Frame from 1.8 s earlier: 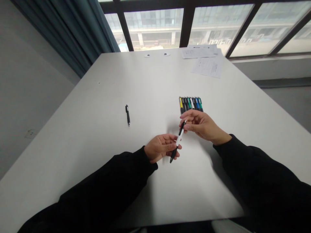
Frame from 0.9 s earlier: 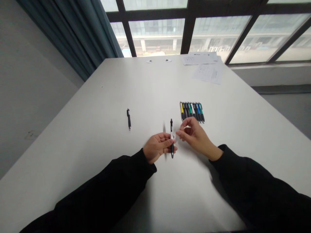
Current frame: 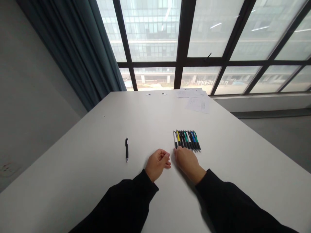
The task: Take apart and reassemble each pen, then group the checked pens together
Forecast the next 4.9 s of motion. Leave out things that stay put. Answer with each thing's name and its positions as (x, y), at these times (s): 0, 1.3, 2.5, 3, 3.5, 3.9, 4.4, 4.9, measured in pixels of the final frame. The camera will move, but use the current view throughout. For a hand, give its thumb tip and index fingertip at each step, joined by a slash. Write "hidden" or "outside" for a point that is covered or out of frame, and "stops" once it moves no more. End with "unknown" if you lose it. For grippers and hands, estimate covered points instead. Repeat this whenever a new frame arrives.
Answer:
black pen: (127, 150) (166, 172) (168, 169) (168, 170) (169, 171) (169, 171) (169, 172) (172, 172)
left hand: (171, 152)/(168, 156) (162, 172)/(162, 169) (153, 166)/(154, 165) (153, 165)/(155, 168) (153, 165)/(155, 171) (153, 165)/(153, 176) (153, 165)/(150, 180) (158, 172)/(157, 178)
right hand: (176, 150)/(178, 154) (181, 168)/(184, 167) (185, 168)/(187, 170) (186, 166)/(187, 172) (186, 165)/(188, 174) (187, 165)/(190, 175) (186, 164)/(190, 178) (188, 162)/(190, 170)

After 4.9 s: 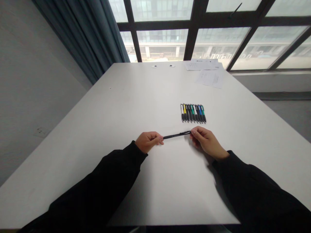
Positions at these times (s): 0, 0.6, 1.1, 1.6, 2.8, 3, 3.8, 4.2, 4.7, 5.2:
black pen: (176, 135) (162, 141) (157, 147) (158, 144) (158, 139) (158, 139) (157, 139) (157, 140) (151, 137) (152, 137)
tiny pen spring: hidden hidden hidden hidden hidden hidden (177, 139) (177, 143) (184, 141) (182, 140)
left hand: (163, 137)/(162, 142) (177, 149)/(170, 143) (174, 145)/(166, 153) (173, 141)/(171, 153) (171, 136)/(173, 150) (170, 135)/(174, 149) (171, 136)/(174, 149) (173, 138)/(176, 146) (166, 138)/(168, 143) (167, 138)/(170, 143)
right hand: (192, 130)/(192, 138) (178, 141)/(177, 151) (177, 147)/(180, 158) (179, 143)/(178, 141) (181, 143)/(180, 143) (181, 143)/(180, 141) (182, 142)/(179, 135) (180, 145)/(179, 145) (186, 142)/(186, 143) (184, 141)/(185, 142)

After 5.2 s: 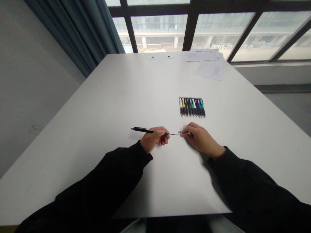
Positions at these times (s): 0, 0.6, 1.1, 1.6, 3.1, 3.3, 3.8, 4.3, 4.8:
black pen: (150, 131) (150, 131) (150, 132) (152, 133) (157, 137) (159, 139) (179, 135) stops
thin ink refill: (170, 134) (170, 134) (170, 134) (173, 135) hidden (178, 133) stops
left hand: (165, 132)/(168, 137) (165, 133)/(168, 138) (165, 132)/(168, 137) (169, 133)/(172, 139) (171, 136)/(176, 143) (173, 144)/(174, 149) (167, 136)/(167, 134) (167, 137)/(169, 135) (166, 136)/(167, 133)
right hand: (183, 135)/(183, 135) (183, 135)/(183, 135) (183, 134)/(183, 135) (180, 138)/(178, 138) (179, 143)/(176, 135) (177, 144)/(173, 140) (192, 138)/(190, 137) (193, 137)/(192, 136) (194, 137)/(193, 135)

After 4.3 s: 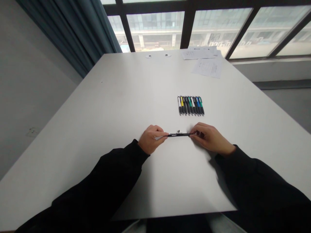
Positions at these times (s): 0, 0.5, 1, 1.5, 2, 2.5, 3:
black pen: (179, 135) (178, 134) (178, 134) (178, 135) (184, 147) (180, 151) (181, 157)
thin ink refill: (177, 133) (177, 133) (177, 133) (177, 133) (177, 133) (178, 135) (189, 126)
left hand: (167, 137)/(169, 135) (165, 136)/(166, 133) (164, 137)/(165, 133) (165, 136)/(166, 135) (173, 136)/(181, 149) (184, 155)/(182, 152) (185, 160)/(184, 152)
right hand: (193, 136)/(191, 135) (193, 136)/(192, 135) (194, 136)/(193, 134) (194, 136)/(193, 135) (197, 133)/(196, 133) (187, 135)/(186, 136) (200, 128)/(199, 126)

